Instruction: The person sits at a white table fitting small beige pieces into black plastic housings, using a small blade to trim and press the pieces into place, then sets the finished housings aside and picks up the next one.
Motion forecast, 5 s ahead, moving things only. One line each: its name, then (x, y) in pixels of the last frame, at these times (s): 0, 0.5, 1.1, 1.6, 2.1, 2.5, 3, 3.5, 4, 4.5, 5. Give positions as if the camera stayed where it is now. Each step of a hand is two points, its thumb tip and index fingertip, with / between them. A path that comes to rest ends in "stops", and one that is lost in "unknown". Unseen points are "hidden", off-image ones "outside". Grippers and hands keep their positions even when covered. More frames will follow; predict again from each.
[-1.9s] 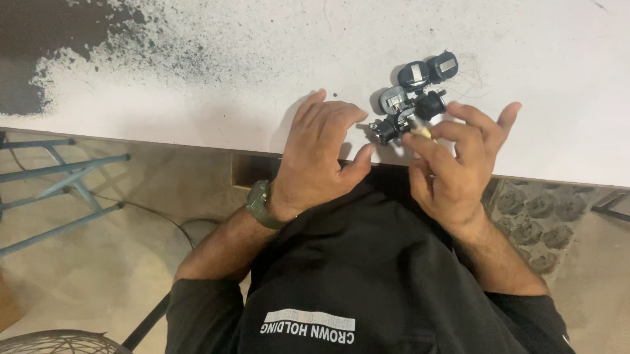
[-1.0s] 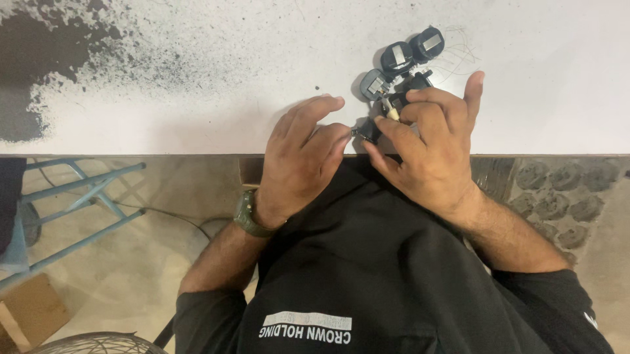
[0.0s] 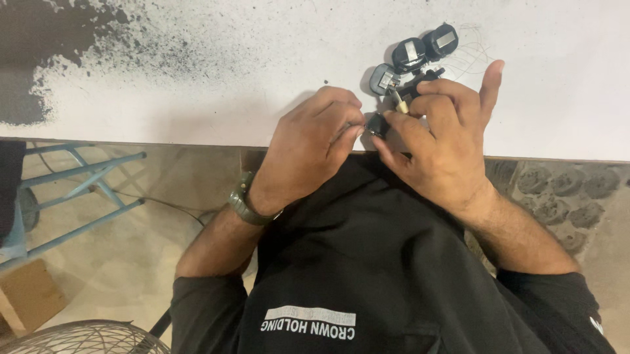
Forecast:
small snips with beige taped handle: (401, 105) (393, 154) (386, 146) (509, 122) (454, 118) (431, 118) (432, 115) (418, 149) (408, 153) (407, 155) (403, 151)
black plastic housing: (377, 125) (376, 122) (377, 122) (505, 92) (519, 76) stops
black plastic housing: (406, 95) (406, 95) (406, 95) (406, 95) (414, 134) (407, 137) (403, 127) (397, 124) stops
left hand: (362, 131)/(357, 122) (362, 137)/(355, 130) (363, 137)/(354, 134) (410, 127)/(375, 109) (410, 152)/(414, 121) (392, 157)/(406, 137) (392, 144)/(395, 132) (383, 138)/(379, 132) (376, 141)/(371, 134) (379, 141)/(376, 131) (382, 145)/(382, 134)
right hand: (383, 139)/(394, 122) (388, 154)/(402, 144) (381, 141)/(386, 144) (502, 113)/(511, 108) (436, 154)/(440, 131) (411, 154)/(416, 127) (403, 140)/(421, 128) (412, 150)/(421, 145) (400, 150)/(410, 146) stops

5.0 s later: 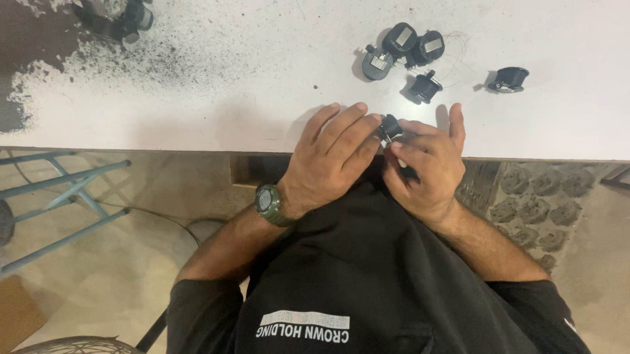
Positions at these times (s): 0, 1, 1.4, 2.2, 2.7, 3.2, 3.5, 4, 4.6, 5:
small snips with beige taped handle: (396, 154) (391, 153) (388, 151) (417, 119) (408, 120) (413, 120) (412, 119) (413, 120) (408, 166) (403, 158)
black plastic housing: (389, 127) (383, 126) (383, 126) (395, 143) (388, 139) (391, 137) (390, 135) (391, 137) (395, 137) (397, 137)
right hand: (390, 151)/(398, 148) (391, 150)/(396, 156) (392, 149)/(395, 154) (393, 156)/(404, 130) (382, 151)/(403, 133) (383, 151)/(406, 131) (382, 147)/(404, 132) (383, 150)/(404, 130) (398, 159)/(408, 156) (399, 161)/(406, 160)

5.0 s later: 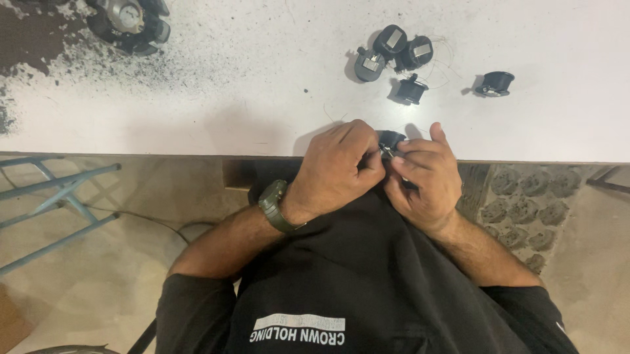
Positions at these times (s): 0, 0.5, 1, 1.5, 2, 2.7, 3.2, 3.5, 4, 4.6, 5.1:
small snips with beige taped handle: (396, 162) (492, 114) (423, 120) (415, 117) (419, 120) (419, 118) (415, 160) (405, 162) (403, 161) (402, 163) (396, 159)
black plastic housing: (391, 142) (489, 92) (499, 88) stops
black plastic housing: (411, 89) (409, 93) (378, 136) (386, 133) (394, 133) (394, 130) (392, 132) (393, 130) (392, 128) stops
left hand: (377, 153)/(367, 148) (433, 103)/(386, 84) (366, 148)/(382, 128) (347, 164)/(361, 130) (363, 161)/(353, 159) (355, 159)/(343, 155) (390, 164)/(387, 141) (377, 145)/(377, 136) (381, 144)/(377, 141) (374, 144)/(373, 137) (373, 143)/(373, 139)
right hand: (392, 165)/(399, 164) (489, 122)/(496, 122) (407, 154)/(411, 132) (387, 149)/(406, 128) (386, 146)/(412, 132) (384, 142)/(412, 129) (407, 162)/(426, 156) (395, 156)/(405, 153) (395, 155)/(404, 153) (395, 156)/(408, 161) (394, 151)/(397, 155)

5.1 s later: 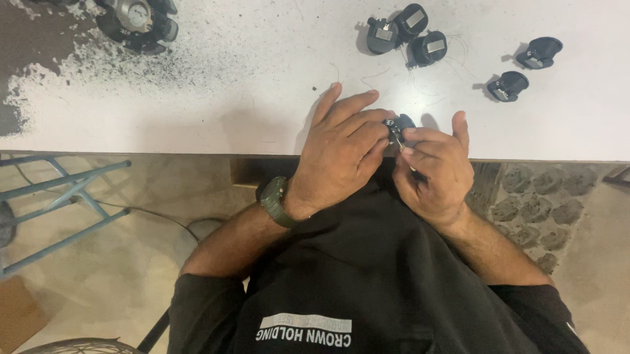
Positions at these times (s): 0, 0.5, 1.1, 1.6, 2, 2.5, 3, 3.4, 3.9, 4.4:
small snips with beige taped handle: (407, 159) (440, 116) (417, 118) (423, 116) (413, 170) (415, 172) (493, 123) (498, 116) (459, 92) (446, 94)
black plastic housing: (400, 128) (422, 129) (443, 142) (415, 145) (409, 153) (410, 148) (527, 103) (553, 98) stops
black plastic housing: (429, 48) (429, 48) (429, 48) (429, 48) (429, 48) (429, 48) (429, 48) (398, 74) (410, 110) (394, 129)
left hand: (384, 143)/(384, 138) (383, 142)/(381, 108) (389, 150)/(393, 139) (378, 145)/(370, 142) (389, 155)/(378, 150) (388, 154)/(380, 152) (424, 102)/(407, 48) (412, 77)/(397, 78) (397, 137)/(414, 84) (390, 142)/(408, 109)
right hand: (405, 150)/(409, 155) (417, 147)/(425, 125) (393, 151)/(408, 128) (397, 152)/(407, 124) (402, 161)/(414, 157) (404, 163)/(415, 159) (484, 115)/(496, 106) (489, 133)/(479, 123) (415, 132)/(442, 95) (419, 138)/(428, 103)

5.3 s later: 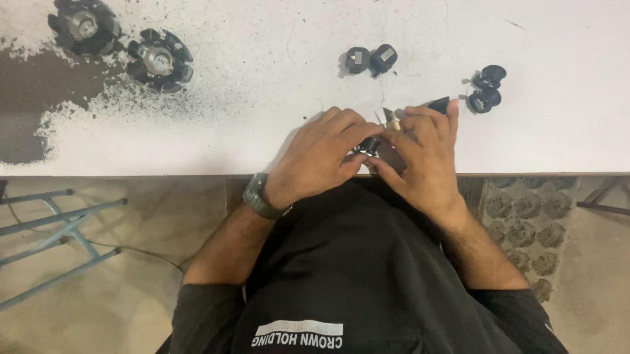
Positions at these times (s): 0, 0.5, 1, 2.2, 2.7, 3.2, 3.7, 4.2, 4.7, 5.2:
small snips with beige taped handle: (393, 123) (393, 132) (397, 130) (396, 129) (408, 152) (388, 167) (388, 168) (383, 168) (386, 166) (395, 126)
black plastic housing: (368, 147) (385, 154) (380, 151) (374, 139) stops
left hand: (366, 160)/(381, 128) (385, 155)/(382, 146) (393, 180)/(386, 129) (350, 157)/(344, 153) (372, 161)/(359, 144) (363, 152)/(362, 145) (368, 152)/(367, 145) (363, 153)/(362, 146) (356, 156)/(355, 153) (357, 150)/(358, 137)
right hand: (372, 164)/(381, 135) (377, 163)/(387, 138) (370, 157)/(389, 139) (373, 155)/(390, 139) (399, 158)/(404, 150) (381, 161)/(386, 154) (381, 162)/(386, 156) (381, 164)/(385, 165) (382, 158)/(382, 155) (372, 154)/(384, 134)

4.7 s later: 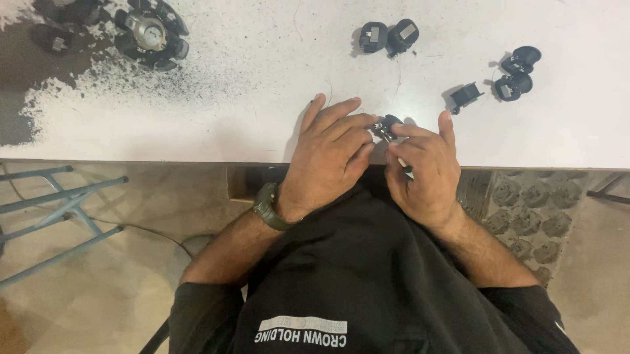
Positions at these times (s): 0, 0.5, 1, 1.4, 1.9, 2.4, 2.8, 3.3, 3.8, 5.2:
small snips with beige taped handle: (400, 159) (411, 114) (409, 122) (410, 124) (407, 174) (406, 177) (412, 170) (459, 119) (408, 119) (416, 153)
black plastic housing: (387, 127) (387, 128) (389, 137) (390, 141) (395, 144) (394, 145) (401, 137) (452, 85) stops
black plastic housing: (373, 36) (373, 36) (373, 36) (373, 36) (373, 36) (373, 36) (373, 36) (374, 58) (379, 145) (382, 135)
left hand: (367, 147)/(367, 144) (368, 141)/(370, 126) (371, 155)/(376, 141) (372, 144)/(371, 134) (377, 151)/(370, 146) (377, 154)/(370, 152) (385, 154)/(378, 148) (379, 69)/(376, 37) (381, 162)/(387, 121) (384, 165)/(367, 144)
right hand: (395, 150)/(396, 147) (384, 144)/(399, 124) (382, 148)/(400, 132) (384, 154)/(398, 134) (398, 170)/(411, 165) (396, 167)/(405, 166) (404, 155)/(410, 152) (461, 124)/(454, 118) (389, 160)/(395, 127) (407, 159)/(413, 152)

